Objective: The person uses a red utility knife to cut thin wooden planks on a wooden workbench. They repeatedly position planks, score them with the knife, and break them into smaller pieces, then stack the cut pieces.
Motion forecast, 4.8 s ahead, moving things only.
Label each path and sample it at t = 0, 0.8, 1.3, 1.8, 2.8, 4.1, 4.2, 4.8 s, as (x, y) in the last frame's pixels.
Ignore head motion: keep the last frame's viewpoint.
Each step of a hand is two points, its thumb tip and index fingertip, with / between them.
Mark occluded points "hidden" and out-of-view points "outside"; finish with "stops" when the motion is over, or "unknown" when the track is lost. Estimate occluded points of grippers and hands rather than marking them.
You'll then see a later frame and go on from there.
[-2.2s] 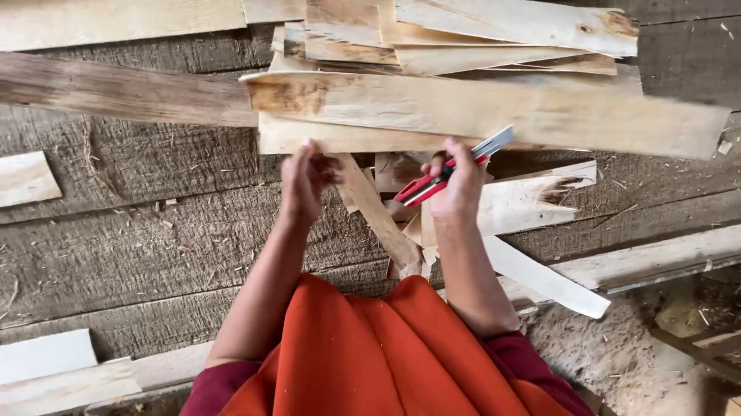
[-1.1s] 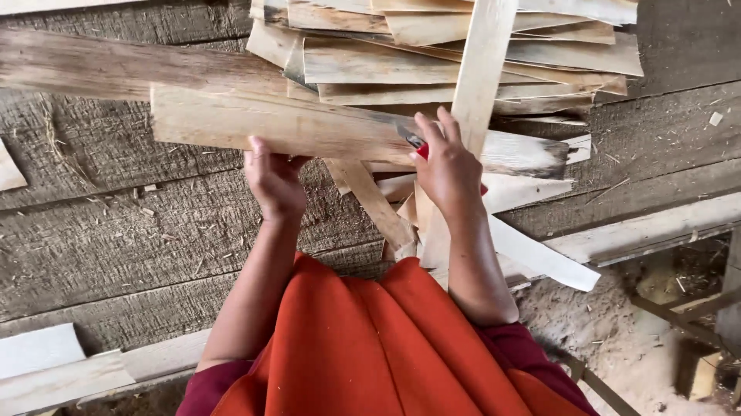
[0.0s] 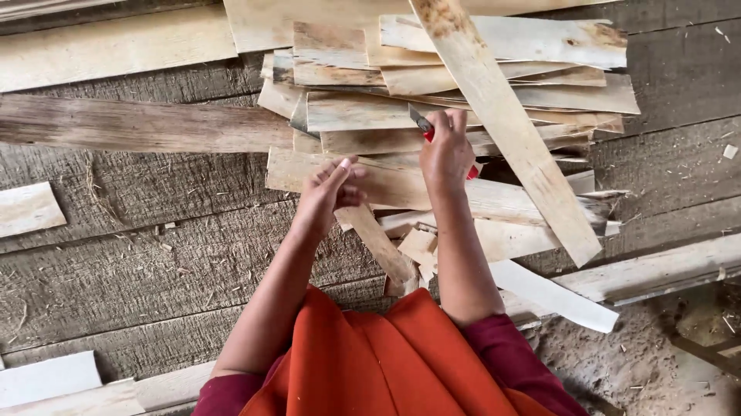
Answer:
red utility knife: (433, 136) (470, 162) (415, 196) (445, 219) (273, 289) (370, 239) (364, 236) (317, 287)
pale plank with dark ragged end: (417, 187) (418, 162) stops
grey-streaked grainy plank: (399, 112) (369, 152) (229, 166) (204, 233) (224, 280) (370, 294) (386, 293) (323, 264)
narrow wooden guide strip: (376, 239) (376, 239) (376, 239) (376, 239) (376, 239) (337, 217) (327, 214) (283, 249)
left hand: (348, 164)/(355, 159) (294, 168)/(301, 157) (312, 175)/(311, 174) (189, 246)/(199, 235) (184, 315)/(151, 263) (329, 314)/(321, 274) (333, 316)/(322, 273) (282, 302)/(242, 259)
right hand: (434, 132)/(429, 125) (472, 165)/(468, 137) (405, 180)/(396, 162) (423, 210)/(429, 192) (281, 302)/(254, 256) (359, 244)/(375, 227) (363, 243)/(367, 224) (309, 301)/(312, 275)

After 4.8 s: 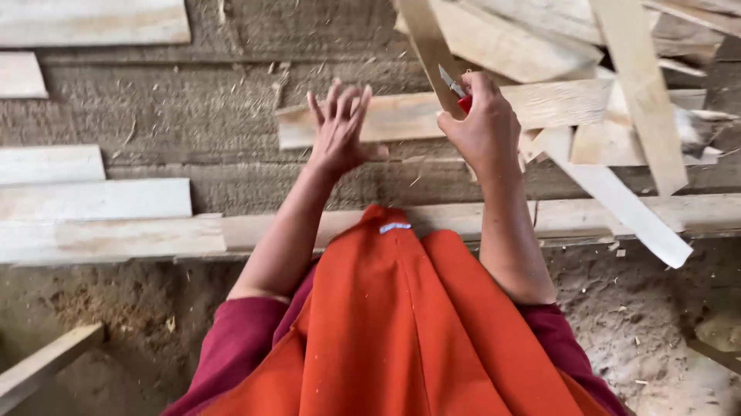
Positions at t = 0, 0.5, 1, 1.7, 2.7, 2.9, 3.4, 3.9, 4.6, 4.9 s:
red utility knife: (463, 101) (331, 174) (327, 168) (347, 138) (336, 148) (336, 148) (350, 153) (346, 153) (349, 113) (347, 114)
grey-streaked grainy plank: (440, 114) (432, 117) (444, 107) (454, 99) (448, 96) (445, 98) (450, 101) (449, 98) (458, 100) (457, 97)
narrow wooden guide strip: (435, 58) (324, 132) (325, 113) (326, 101) stops
left hand: (386, 155)/(368, 89) (307, 148)/(306, 113) (310, 140)/(309, 92) (321, 121)/(322, 86) (315, 138)/(317, 89) (321, 132)/(324, 92) (331, 145)/(332, 98) stops
right hand: (449, 118)/(462, 86) (326, 178)/(338, 140) (315, 171)/(337, 132) (340, 142)/(346, 115) (319, 153)/(346, 115) (320, 153)/(345, 114) (343, 160)/(346, 133) (341, 159)/(344, 131) (347, 121)/(351, 115) (338, 113)/(344, 110)

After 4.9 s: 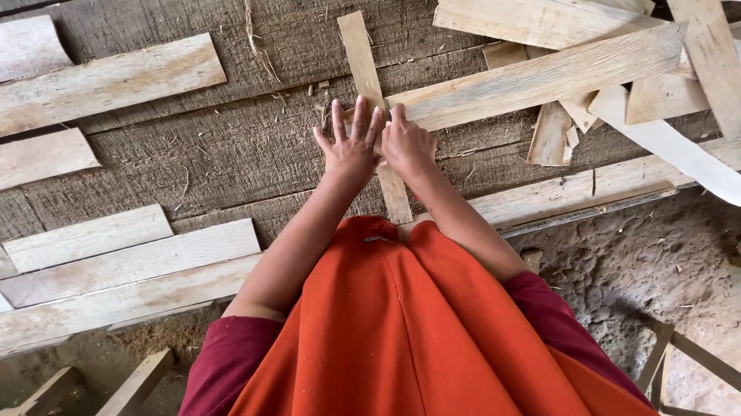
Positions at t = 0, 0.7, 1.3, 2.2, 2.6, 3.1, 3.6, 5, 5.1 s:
red utility knife: (397, 125) (421, 215) (414, 187) (423, 210) (413, 181) (424, 211) (415, 184) (460, 115) (461, 112)
grey-streaked grainy plank: (512, 87) (512, 87) (510, 82) (509, 86) (509, 79) (514, 80) (514, 83) (530, 99) (530, 99)
narrow wooden guide strip: (375, 116) (374, 115) (374, 117) (375, 118) (373, 115) (373, 113) (374, 116) (427, 51) (422, 46)
small square wood offcut: hidden hidden hidden hidden hidden hidden hidden (381, 137) (398, 163)
left hand: (379, 160)/(377, 114) (377, 158)/(376, 114) (375, 158)/(375, 115) (380, 162)/(375, 115) (377, 159)/(375, 114) (375, 160)/(374, 115) (376, 161)/(376, 116) (369, 143)/(369, 133) (385, 162)/(391, 147)
right hand: (389, 127)/(393, 121) (394, 165)/(400, 158) (386, 124)/(390, 121) (402, 147)/(407, 142) (382, 119)/(387, 117) (397, 152)/(401, 146) (389, 119)/(392, 114) (459, 125)/(466, 109) (459, 121)/(462, 108)

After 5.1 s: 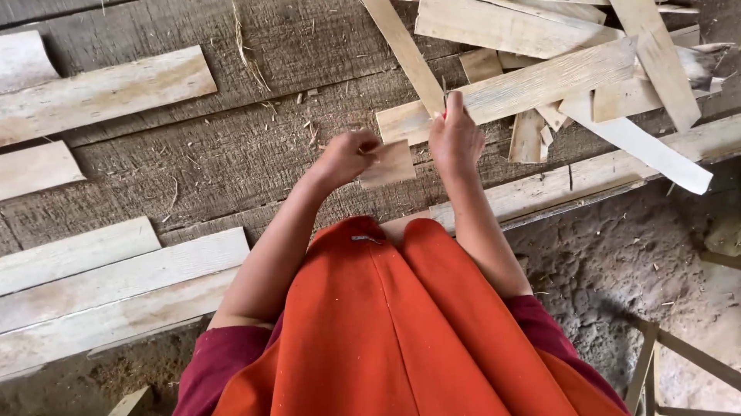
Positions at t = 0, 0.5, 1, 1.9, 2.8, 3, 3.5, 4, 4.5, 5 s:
red utility knife: (446, 111) (496, 172) (466, 156) (588, 103) (370, 153) (309, 169) (162, 197) (123, 201) stops
grey-streaked grainy plank: (509, 92) (540, 89) (539, 97) (529, 11) (245, 152) (194, 193) (44, 253) (25, 241) stops
narrow wooden guide strip: (405, 52) (411, 59) (442, 59) (429, 61) (408, 77) stops
small square wood offcut: (388, 164) (395, 185) (395, 185) (395, 185) (395, 185) (395, 185) (395, 185) hidden hidden hidden
left hand: (376, 162)/(381, 148) (406, 135)/(405, 111) (406, 115)/(405, 116) (456, 104)/(465, 92) (337, 159)/(345, 160) (292, 183)/(279, 169) (99, 239)/(47, 243) (55, 226)/(21, 218) (44, 224)/(8, 217) (45, 219)/(1, 215)
right hand: (444, 119)/(446, 107) (452, 136)/(466, 113) (453, 146)/(459, 145) (594, 90)/(603, 66) (355, 179)/(353, 118) (305, 199)/(283, 144) (171, 227)/(128, 181) (135, 227)/(96, 186) (131, 225)/(93, 183) (132, 227)/(86, 184)

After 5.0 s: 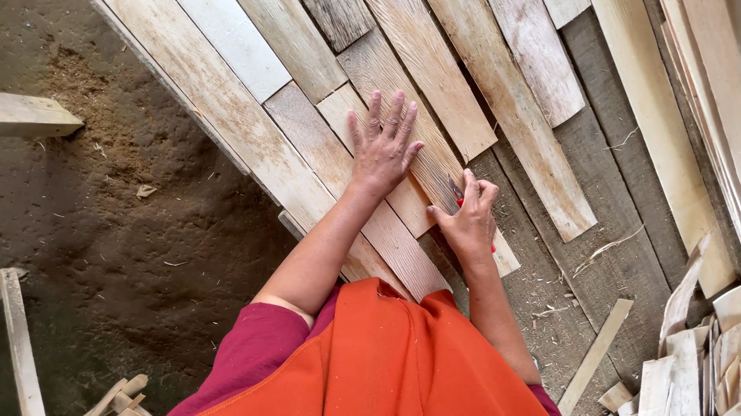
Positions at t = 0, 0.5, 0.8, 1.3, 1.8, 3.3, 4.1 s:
red utility knife: (461, 202) (462, 200) (451, 175) (479, 170) (428, 110) (454, 174) (459, 180)
grey-streaked grainy plank: (426, 156) (427, 150) (425, 138) (409, 123) (413, 123) (425, 141) (424, 133)
left hand: (424, 144)/(416, 105) (427, 142)/(416, 101) (427, 139)/(414, 98) (419, 139)/(405, 94) stops
right hand: (432, 212)/(468, 171) (433, 208)/(468, 168) (442, 171)/(454, 157) (425, 119)/(428, 114) (428, 120)/(428, 118) (430, 191)/(454, 173) (453, 185)/(461, 178)

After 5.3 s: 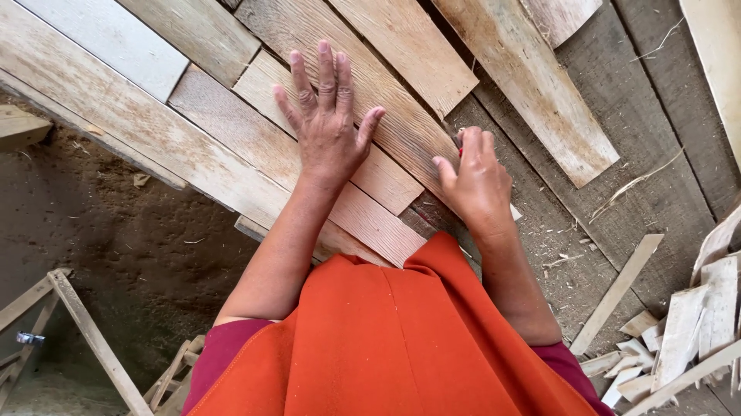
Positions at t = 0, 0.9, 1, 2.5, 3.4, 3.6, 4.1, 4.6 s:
red utility knife: (461, 150) (447, 127) (448, 128) (491, 265) (609, 341) (620, 348) (650, 376) (640, 374)
pale plank with dark ragged end: (678, 337) (678, 337) (678, 337) (678, 337) (678, 337) (678, 337) (703, 365) (701, 341)
narrow wooden guide strip: (616, 295) (616, 295) (616, 295) (616, 295) (680, 365) (700, 399) stops
left hand: (388, 108)/(341, 57) (362, 74)/(308, 22) (362, 75)/(308, 23) (454, 270)/(462, 235) (559, 325)/(559, 320) (614, 332)/(610, 322) (664, 304)/(648, 286) (667, 304)/(653, 286)
right hand: (438, 157)/(460, 144) (419, 151)/(448, 130) (419, 151)/(448, 131) (485, 273)/(491, 266) (600, 344)/(610, 342) (612, 345)/(615, 344) (678, 375)/(663, 370) (671, 371)/(654, 361)

